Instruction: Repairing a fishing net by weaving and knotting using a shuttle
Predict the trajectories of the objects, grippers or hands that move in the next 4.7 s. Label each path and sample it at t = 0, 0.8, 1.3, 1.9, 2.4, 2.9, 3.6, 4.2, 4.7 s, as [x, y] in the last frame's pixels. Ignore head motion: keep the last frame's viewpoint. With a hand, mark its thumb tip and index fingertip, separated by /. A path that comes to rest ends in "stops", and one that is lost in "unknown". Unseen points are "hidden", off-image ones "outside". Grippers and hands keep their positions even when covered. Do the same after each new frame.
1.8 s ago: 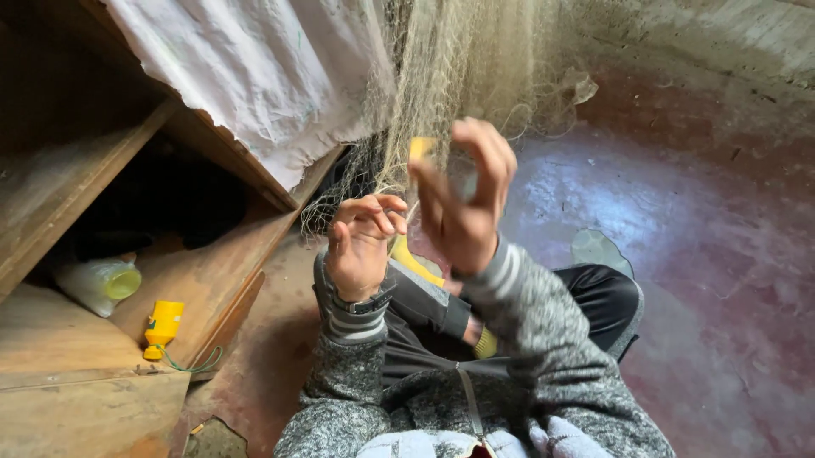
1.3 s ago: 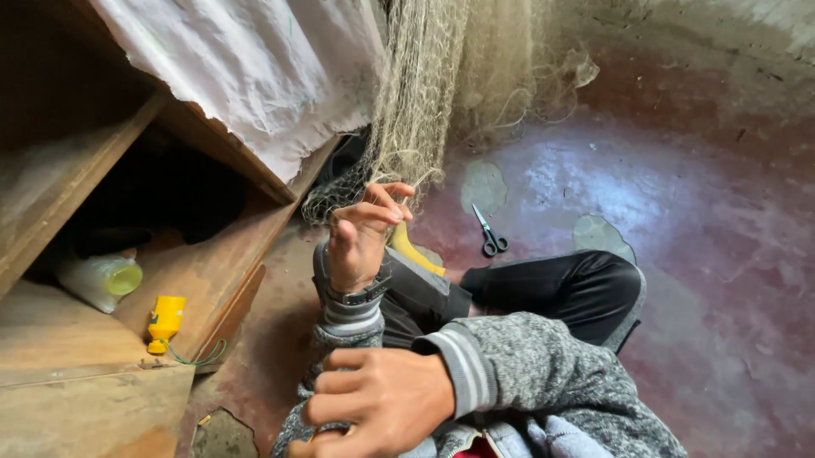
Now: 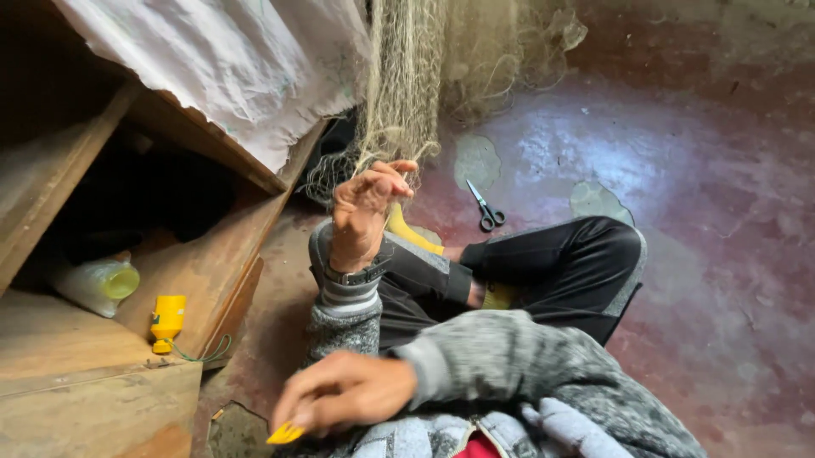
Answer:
yellow netting shuttle: [287, 433] [403, 151] [388, 124] [380, 131] [381, 137] [480, 165] [545, 181] [593, 282] [494, 132]
pale fishing net: [410, 79] [395, 59] [387, 60] [387, 57] [394, 56] [390, 60] [390, 59] [387, 65] [381, 68]
left hand: [385, 196]/[399, 195] [314, 188]/[340, 194] [308, 196]/[334, 186] [311, 196]/[338, 188] [323, 193]/[352, 192] [314, 196]/[351, 190] [288, 225]/[323, 195] [315, 168]/[312, 140] [319, 159]/[329, 160]
right hand: [299, 424]/[277, 430] [420, 148]/[404, 146] [401, 127]/[389, 124] [389, 130]/[383, 127] [394, 134]/[385, 129] [483, 172]/[484, 166] [529, 186]/[529, 180] [572, 290]/[565, 286] [473, 153]/[483, 114]

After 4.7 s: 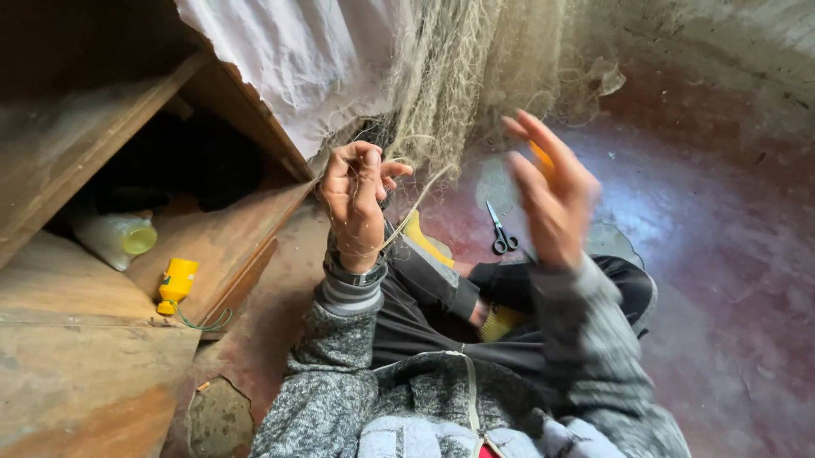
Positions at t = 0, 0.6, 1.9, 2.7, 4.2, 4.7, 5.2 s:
yellow netting shuttle: [541, 155] [473, 137] [479, 144] [498, 148] [433, 111] [450, 114] [499, 125]
pale fishing net: [448, 79] [444, 57] [462, 50] [460, 59] [450, 51] [450, 50] [457, 51]
left hand: [373, 151]/[380, 154] [323, 129]/[332, 120] [335, 107]/[353, 133] [358, 148]/[367, 156] [347, 143]/[356, 153] [351, 139]/[359, 144] [384, 135]/[399, 123]
right hand: [518, 171]/[534, 137] [448, 141]/[445, 141] [458, 147]/[455, 148] [475, 148]/[474, 147] [408, 113]/[404, 110] [430, 115]/[428, 121] [475, 110]/[493, 83]

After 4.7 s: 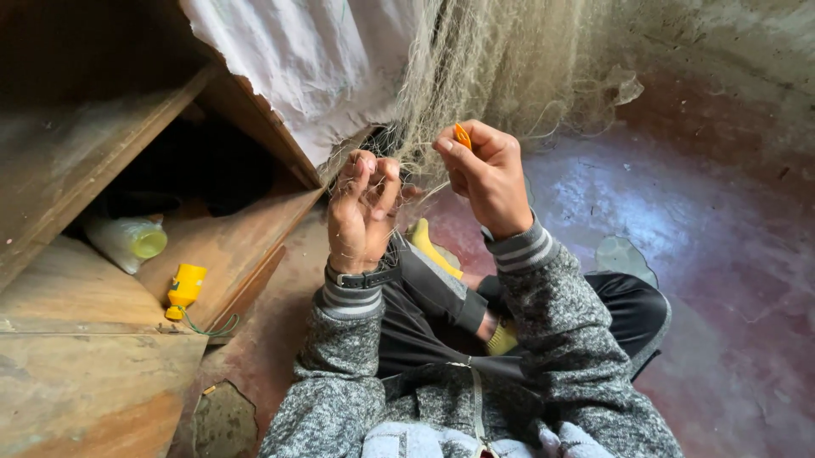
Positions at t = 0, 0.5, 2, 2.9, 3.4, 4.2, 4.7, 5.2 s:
yellow netting shuttle: [462, 137] [514, 153] [664, 77] [470, 110] [402, 122] [402, 135] [397, 139] [450, 131]
pale fishing net: [465, 74] [472, 74] [450, 63] [437, 41] [452, 38] [464, 37] [470, 37] [471, 46]
left hand: [360, 163]/[369, 168] [394, 158]/[410, 146] [378, 159]/[366, 128] [353, 148]/[360, 147] [357, 142]/[358, 146] [359, 143]/[367, 139] [366, 147]/[370, 143] [365, 152]/[369, 147]
right hand: [442, 138]/[439, 144] [488, 137]/[508, 109] [632, 76]/[612, 91] [422, 109]/[415, 114] [398, 114]/[389, 117] [394, 135]/[395, 117] [405, 142]/[402, 110] [453, 127]/[441, 122]

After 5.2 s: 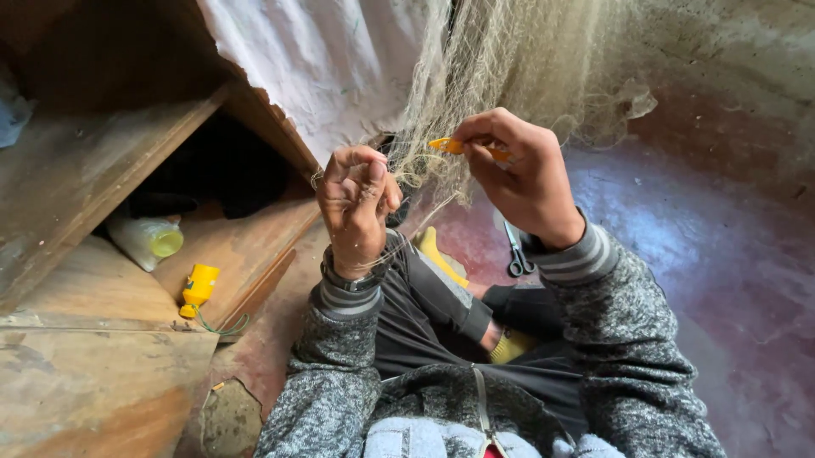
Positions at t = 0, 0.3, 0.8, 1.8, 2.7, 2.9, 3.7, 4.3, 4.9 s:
yellow netting shuttle: [461, 148] [449, 150] [451, 151] [428, 171] [692, 238] [573, 181] [487, 171] [555, 192] [562, 197]
pale fishing net: [484, 66] [485, 68] [484, 67] [490, 68] [490, 86] [485, 86] [474, 90] [496, 96] [512, 97]
left hand: [378, 164]/[382, 160] [386, 169]/[391, 163] [381, 170]/[388, 164] [400, 168]/[406, 165] [365, 238]/[397, 171] [349, 246]/[393, 182] [282, 200]/[355, 179] [322, 191]/[390, 167] [335, 181]/[416, 154]
right hand: [464, 144]/[452, 139] [440, 149]/[431, 138] [433, 152]/[424, 142] [424, 168]/[419, 148] [705, 242]/[703, 225] [582, 188]/[584, 182] [467, 179]/[473, 185] [528, 194]/[543, 198] [537, 209]/[551, 202]

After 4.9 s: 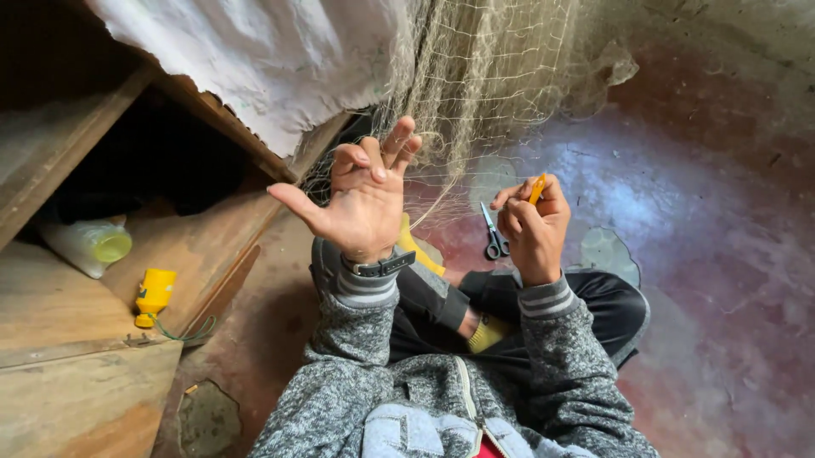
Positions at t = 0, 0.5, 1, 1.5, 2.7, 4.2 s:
yellow netting shuttle: [536, 191] [527, 195] [509, 234] [445, 215] [560, 145] [438, 208]
pale fishing net: [478, 83] [470, 90] [448, 101] [433, 105] [415, 109] [456, 95]
left hand: [274, 193]/[364, 162] [267, 241]/[374, 197] [293, 262]/[392, 209] [290, 271]/[390, 214] [295, 269]/[378, 219] [425, 170]/[425, 177]
right hand: [510, 203]/[525, 197] [506, 209]/[516, 204] [480, 237]/[482, 230] [416, 222]/[413, 219] [509, 151]/[510, 153] [432, 223]/[416, 216]

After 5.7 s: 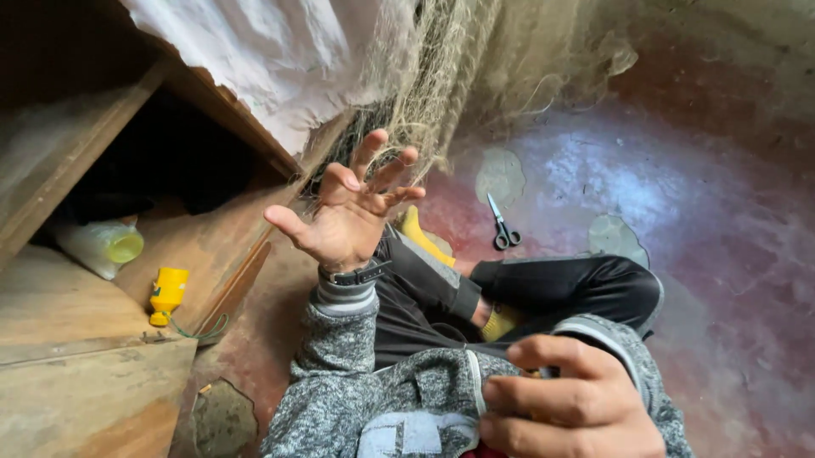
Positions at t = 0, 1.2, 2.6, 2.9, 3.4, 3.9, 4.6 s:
pale fishing net: [443, 76] [452, 50] [455, 47] [453, 51] [459, 47] [451, 52] [445, 53]
black-handled scissors: [502, 225] [490, 202] [428, 114] [452, 119] [445, 142] [520, 167] [428, 177]
left hand: [270, 212]/[355, 191] [315, 96]/[364, 89] [339, 110]/[383, 110] [348, 108]/[382, 106] [321, 110]/[373, 114] [314, 114]/[366, 125] [300, 120]/[353, 131]
right hand: [495, 443]/[502, 444] [498, 211]/[500, 209] [449, 141]/[444, 110] [468, 142]/[469, 121] [460, 175]/[459, 148] [508, 195]/[517, 162] [444, 198]/[439, 167]

